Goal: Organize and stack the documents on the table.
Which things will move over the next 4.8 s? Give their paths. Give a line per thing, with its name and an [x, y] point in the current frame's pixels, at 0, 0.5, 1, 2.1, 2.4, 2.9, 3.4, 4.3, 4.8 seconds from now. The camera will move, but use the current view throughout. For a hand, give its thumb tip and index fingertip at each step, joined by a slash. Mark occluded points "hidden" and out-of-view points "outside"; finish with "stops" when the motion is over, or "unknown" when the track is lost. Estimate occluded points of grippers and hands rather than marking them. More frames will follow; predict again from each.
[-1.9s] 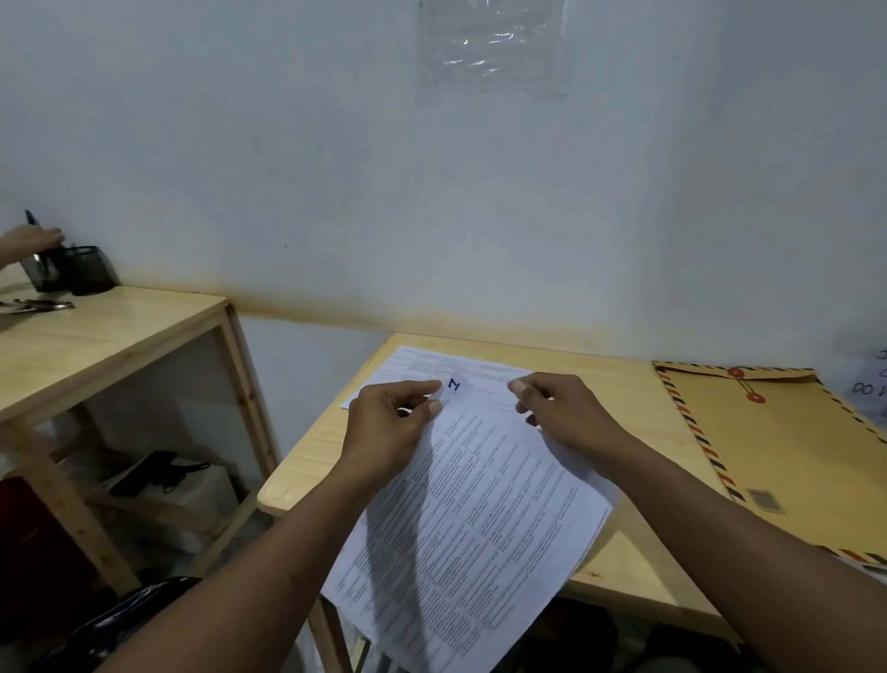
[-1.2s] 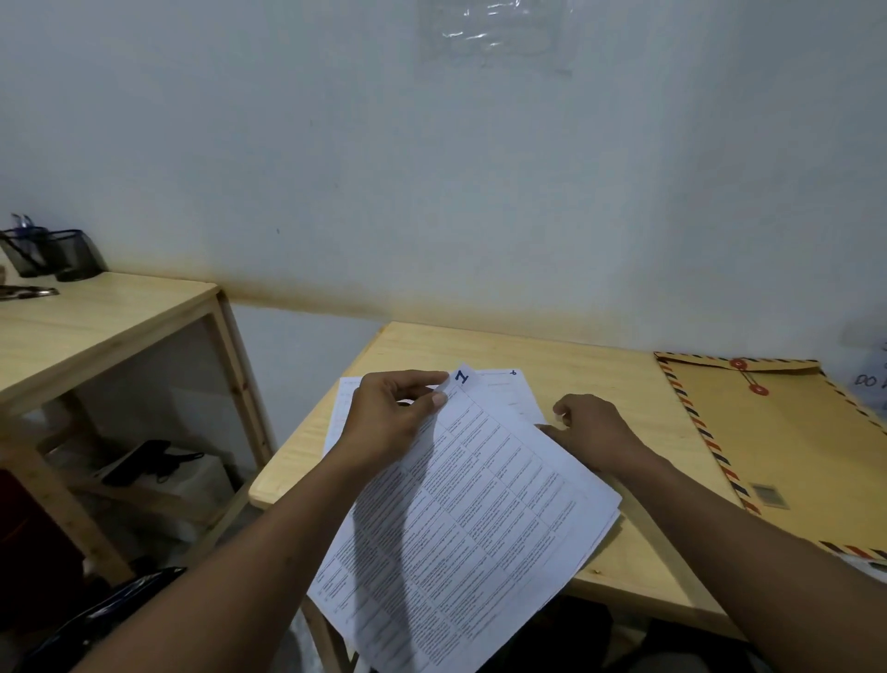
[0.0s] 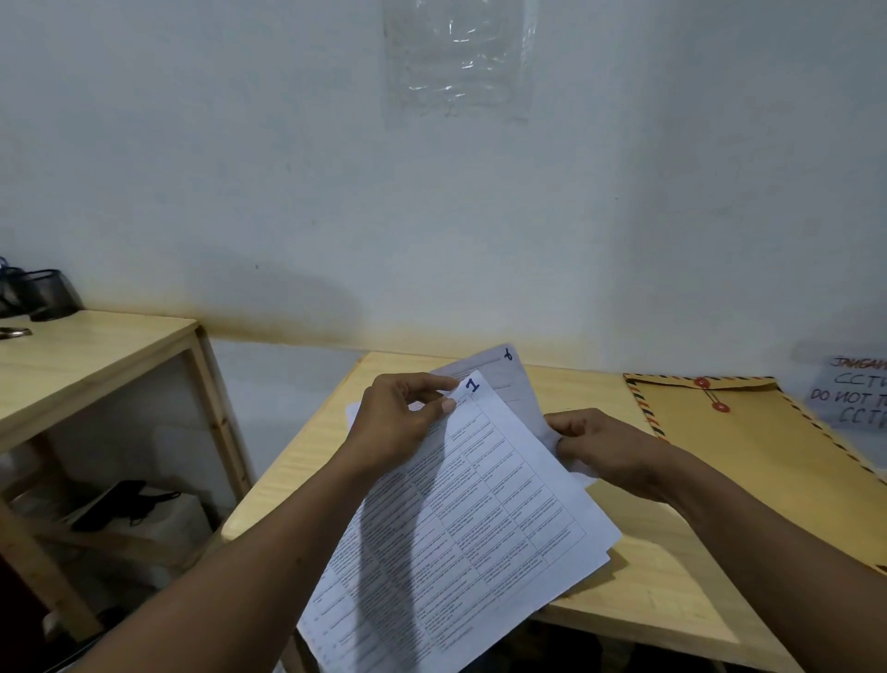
stack of printed pages marked 1: [457, 538] [471, 514] [476, 515] [459, 496] [472, 511] [489, 525] [489, 525] [498, 531] [500, 531]
single printed sheet: [510, 389] [535, 368] [549, 369] [566, 408] hidden hidden hidden hidden hidden
left hand: [451, 400]/[456, 383] [469, 371]/[473, 348] [488, 369]/[488, 345] [463, 357]/[470, 345] [482, 371]/[490, 360] [491, 379]/[498, 371] [488, 391]/[494, 375] [497, 381]/[499, 368] [501, 382]/[502, 372]
right hand: [556, 453]/[519, 452] [571, 433]/[537, 412] [593, 424]/[548, 395] [556, 436]/[535, 418] [547, 386]/[543, 419] [544, 394]/[534, 412] [541, 397]/[527, 413] [542, 388]/[535, 375] [549, 390]/[534, 363]

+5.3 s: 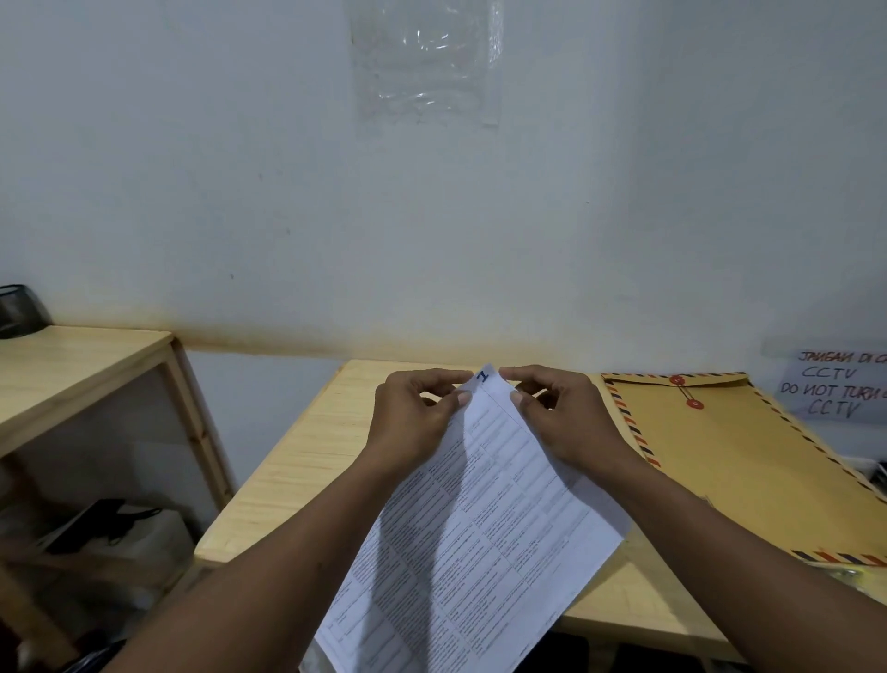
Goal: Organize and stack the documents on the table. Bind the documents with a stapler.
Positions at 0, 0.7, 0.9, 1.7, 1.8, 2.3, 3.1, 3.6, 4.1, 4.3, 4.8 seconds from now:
stack of printed pages marked 1: [468, 534] [444, 517] [444, 503] [444, 507] [445, 506] [438, 511] [459, 517] [484, 537] [491, 546] [506, 572] [569, 634]
silver and yellow stapler: [855, 584] [855, 584] [855, 584] [855, 584] [855, 584] [855, 584] [855, 584] [855, 584] [855, 584] [855, 584] [822, 543]
left hand: [466, 389]/[469, 370] [423, 364]/[423, 343] [416, 357]/[416, 336] [409, 356]/[407, 338] [409, 356]/[407, 336] [412, 361]/[406, 340] [462, 367]/[466, 345] [499, 388]/[498, 367] [506, 395]/[508, 379] [529, 416]/[532, 399] [622, 488]/[625, 476]
right hand: [516, 391]/[502, 370] [546, 421]/[545, 403] [547, 417]/[546, 415] [553, 414]/[553, 408] [555, 415]/[551, 410] [546, 430]/[540, 417] [505, 356]/[497, 349] [543, 378]/[527, 373] [550, 392]/[539, 382] [578, 416]/[562, 408] [723, 571]/[705, 531]

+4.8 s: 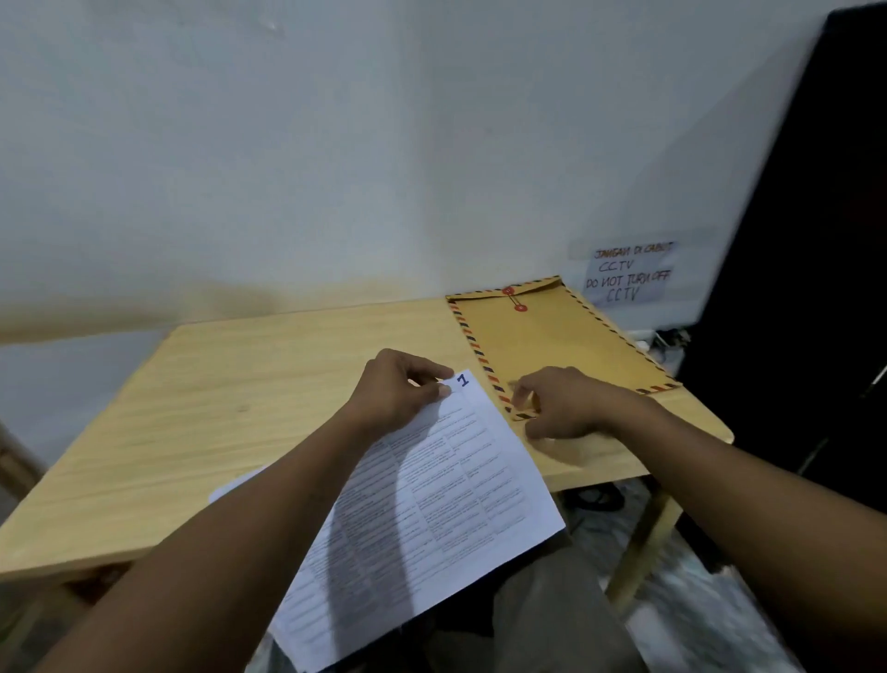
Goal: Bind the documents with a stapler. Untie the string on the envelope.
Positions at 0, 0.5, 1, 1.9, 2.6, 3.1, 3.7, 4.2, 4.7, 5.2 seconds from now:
stack of printed pages marked 1: [413, 516] [421, 495] [417, 484] [419, 485] [301, 431] [298, 415] [360, 433] [371, 433] [372, 435] [339, 411]
silver and yellow stapler: [567, 387] [543, 360] [502, 345] [462, 337] [353, 290] [330, 318] [357, 339] [333, 334] [333, 330] [341, 330]
left hand: [446, 385]/[449, 374] [458, 369]/[461, 356] [437, 358]/[440, 342] [428, 347]/[430, 328] [311, 296]/[325, 283] [309, 297]/[330, 286] [274, 353]/[281, 335] [285, 355]/[279, 355] [279, 356]/[274, 355] [439, 369]/[436, 350]
right hand: [526, 429]/[516, 404] [536, 338]/[535, 349] [476, 338]/[482, 340] [436, 341]/[442, 341] [356, 297]/[364, 305] [324, 333]/[325, 321] [350, 342]/[350, 335] [329, 340]/[327, 331] [333, 323]/[335, 312] [493, 387]/[501, 365]

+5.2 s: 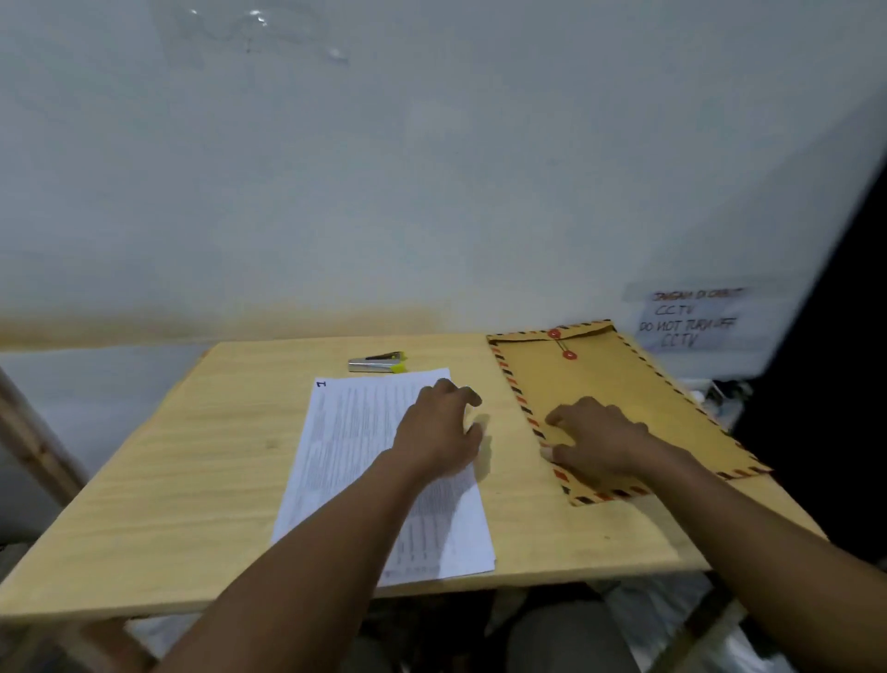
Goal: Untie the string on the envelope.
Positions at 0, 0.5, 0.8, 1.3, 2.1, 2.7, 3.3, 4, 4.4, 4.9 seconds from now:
brown string-tie envelope with striped border: [610, 402] [617, 486] [625, 505] [638, 505] [639, 501] [643, 502] [635, 497] stops
left hand: [480, 421]/[476, 397] [541, 401]/[520, 365] [543, 406]/[528, 388] stops
right hand: [538, 446]/[547, 419] [571, 473]/[567, 469] [567, 361]/[563, 356] [563, 358]/[555, 365] [577, 374]/[579, 363] [540, 373]/[541, 380] [629, 369]/[628, 381] [573, 378]/[576, 376] [565, 373]/[564, 383] [602, 350]/[597, 360]

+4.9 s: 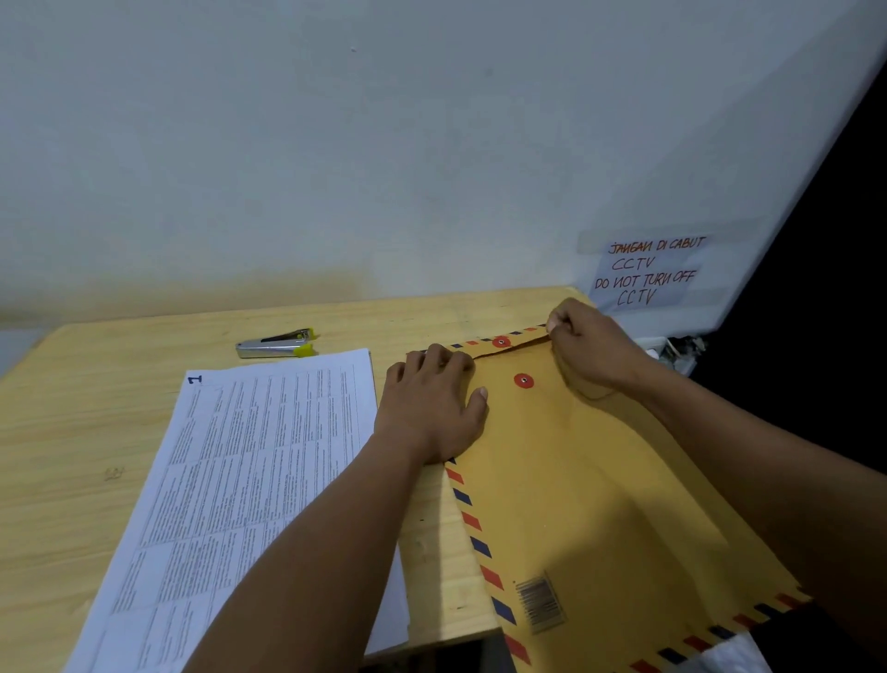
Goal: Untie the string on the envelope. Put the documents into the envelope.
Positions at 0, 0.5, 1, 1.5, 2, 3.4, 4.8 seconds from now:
stack of printed pages marked 1: [254, 477] [254, 477] [254, 477] [254, 477] [254, 477] [254, 477] [251, 542]
brown string-tie envelope with striped border: [590, 472] [605, 482] [563, 376] [247, 16] outside outside outside
left hand: [483, 387]/[469, 360] [470, 379]/[452, 349] [455, 116]/[467, 91] unknown
right hand: [555, 320]/[549, 332] [502, 314]/[490, 271] [560, 63]/[549, 51] unknown

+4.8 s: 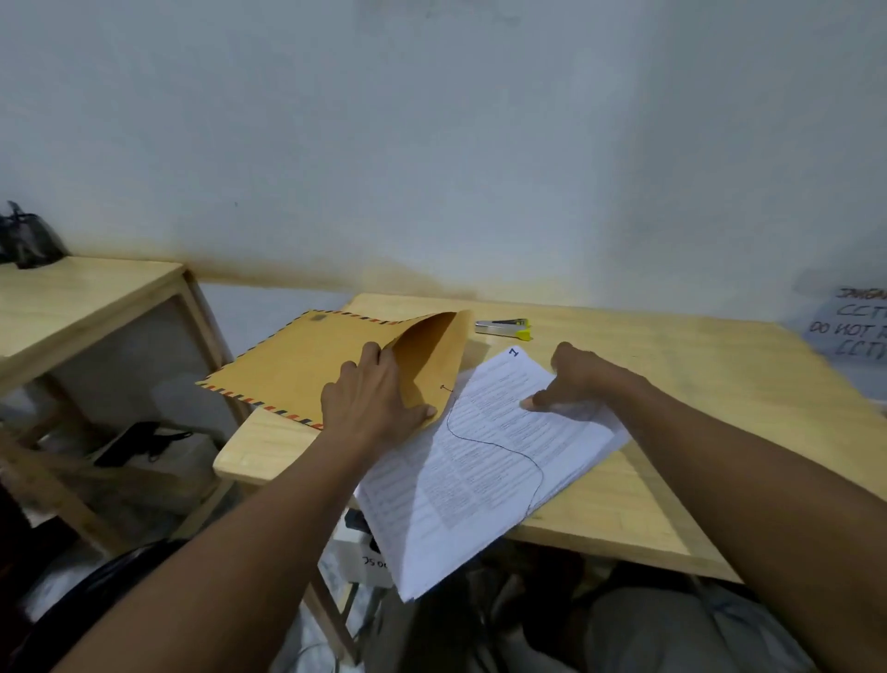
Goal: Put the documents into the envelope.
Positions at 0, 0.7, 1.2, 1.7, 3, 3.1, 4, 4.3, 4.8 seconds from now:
stack of printed pages marked 1: [478, 458] [515, 434] [615, 316] [618, 391] [592, 343] [597, 338] [558, 347] [547, 351] [493, 391]
brown string-tie envelope with striped border: [340, 361] [338, 366] [341, 358] [342, 370] [337, 370] [335, 369] [341, 370] [343, 371] [390, 372]
left hand: [436, 408]/[386, 359] [436, 404]/[383, 356] [440, 400]/[383, 345] [449, 432]/[409, 373] [443, 430]/[409, 379] [443, 431]/[405, 380] [458, 445]/[415, 367] [470, 453]/[422, 367] [501, 455]/[462, 365]
right hand: [524, 405]/[561, 366] [620, 351]/[588, 325] [681, 266]/[661, 236] [689, 393]/[661, 378] [720, 351]/[670, 333] [730, 342]/[680, 326] [657, 347]/[640, 334] [651, 357]/[635, 344] [531, 374]/[515, 357]

